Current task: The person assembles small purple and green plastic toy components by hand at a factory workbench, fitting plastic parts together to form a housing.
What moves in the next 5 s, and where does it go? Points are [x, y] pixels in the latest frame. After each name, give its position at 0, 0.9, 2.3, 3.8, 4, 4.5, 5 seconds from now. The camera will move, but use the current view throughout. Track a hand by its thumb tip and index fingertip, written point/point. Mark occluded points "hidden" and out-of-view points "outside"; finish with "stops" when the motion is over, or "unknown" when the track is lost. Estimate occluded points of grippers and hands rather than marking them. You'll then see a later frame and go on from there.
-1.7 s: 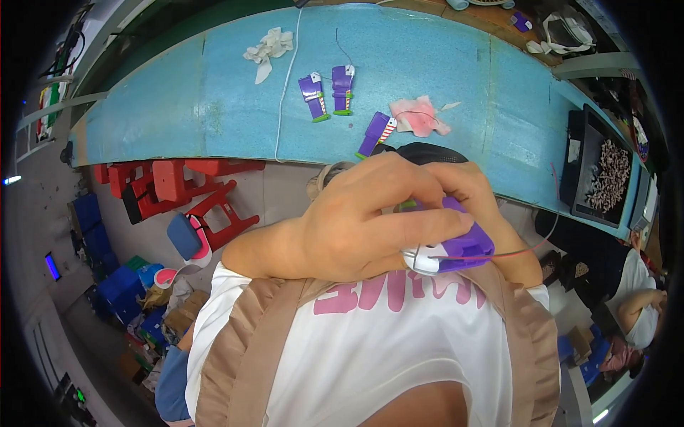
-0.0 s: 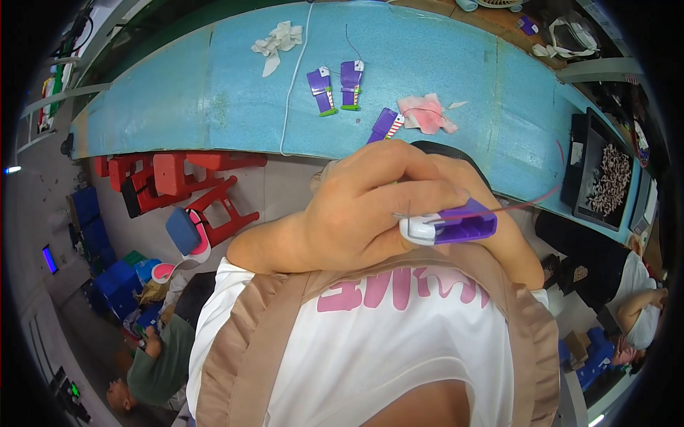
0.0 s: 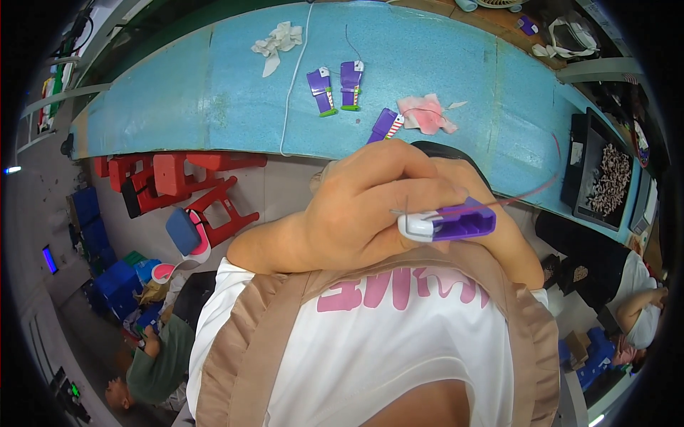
purple and green toy part with wire: [447, 222] [381, 145] [350, 122] [273, 110] stops
purple and green toy part with wire: [351, 84] [351, 84] [351, 84] [374, 99] [364, 106] [388, 106] [411, 156]
left hand: [442, 254]/[461, 197] [369, 78]/[411, 98] [333, 84]/[358, 90] [365, 66]/[402, 88] [349, 66]/[386, 77] [356, 77]/[399, 80] [435, 190]/[413, 107]
right hand: [413, 209]/[408, 185] [403, 222]/[422, 211] [366, 118]/[350, 89] [380, 176]/[424, 149] [430, 159]/[449, 138] [415, 170]/[419, 141] [410, 174]/[414, 140]

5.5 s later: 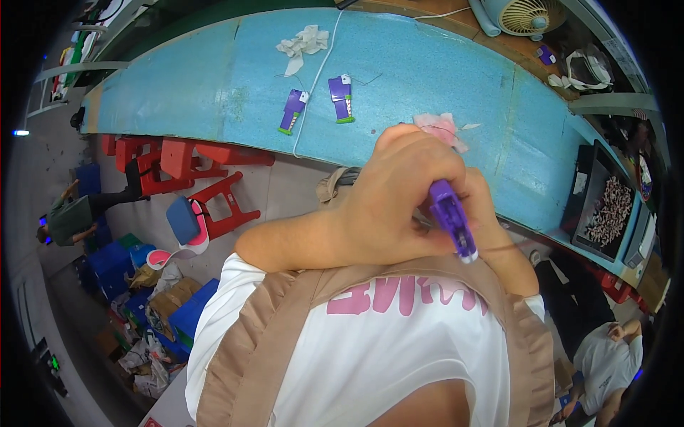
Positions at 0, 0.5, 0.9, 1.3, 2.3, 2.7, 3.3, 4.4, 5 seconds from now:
purple and green toy part with wire: [451, 219] [453, 227] [445, 230] [455, 237] [445, 119] [443, 108] [431, 105] stops
purple and green toy part with wire: [341, 98] [341, 98] [341, 98] [341, 98] [341, 98] [349, 97] [456, 156] [475, 226] [457, 207]
left hand: [462, 232]/[459, 191] [464, 232]/[454, 197] [461, 233]/[453, 194] [463, 235]/[457, 198] [441, 155]/[420, 113] [358, 96]/[329, 83] [449, 168]/[461, 127] [462, 232]/[485, 199] [461, 221]/[477, 186]
right hand: [412, 201]/[413, 182] [413, 214]/[422, 195] [413, 210]/[428, 197] [414, 212]/[433, 201] [422, 170]/[427, 171] [439, 134]/[450, 144] [424, 172]/[416, 141] [419, 230]/[419, 197] [417, 217]/[415, 184]

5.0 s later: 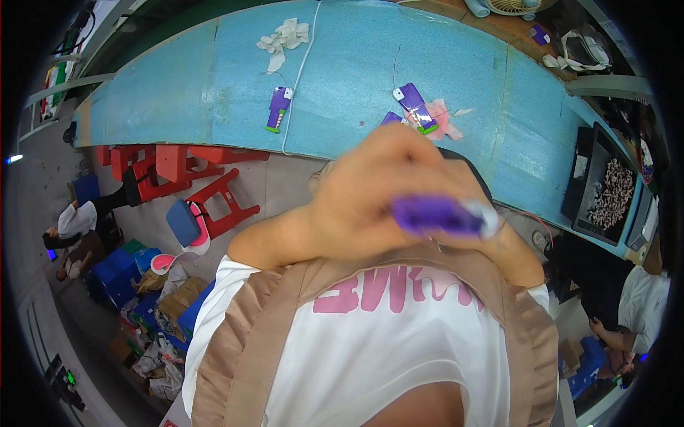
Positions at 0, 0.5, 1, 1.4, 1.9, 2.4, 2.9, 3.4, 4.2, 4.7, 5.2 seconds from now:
purple and green toy part with wire: [440, 216] [399, 123] [381, 132] [376, 151] [395, 162] [392, 164] [394, 180] [399, 178] [397, 179] [369, 159] [319, 152]
left hand: [445, 230]/[463, 193] [369, 74]/[409, 86] [340, 83]/[400, 70] [355, 78]/[424, 81] [390, 101]/[451, 114] [370, 86]/[439, 95] [376, 86]/[433, 105] [384, 92]/[439, 113] [381, 96]/[435, 117] [339, 73]/[400, 85] [301, 61]/[393, 105]
right hand: [404, 219]/[401, 185] [419, 203]/[430, 172] [418, 195]/[428, 158] [403, 232]/[424, 198] [419, 235]/[455, 199] [410, 250]/[422, 220] [404, 253]/[411, 228] [424, 225]/[436, 211] [419, 228]/[447, 214] [408, 223]/[424, 205] [402, 153]/[413, 136]

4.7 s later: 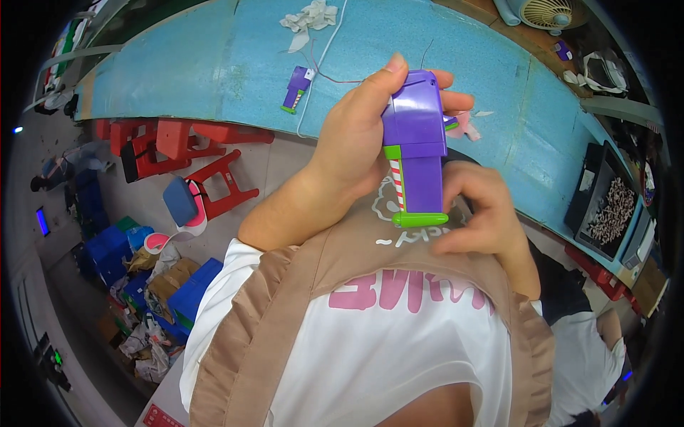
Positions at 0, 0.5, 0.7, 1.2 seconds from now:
purple and green toy part with wire: [415, 147] [380, 137] [367, 146] [328, 148]
left hand: [394, 55]/[446, 79] [355, 37]/[442, 97] [353, 48]/[426, 117] [320, 82]/[372, 156]
right hand: [444, 215]/[457, 199] [445, 145]/[457, 130] [395, 137]/[400, 84] [357, 129]/[366, 110]

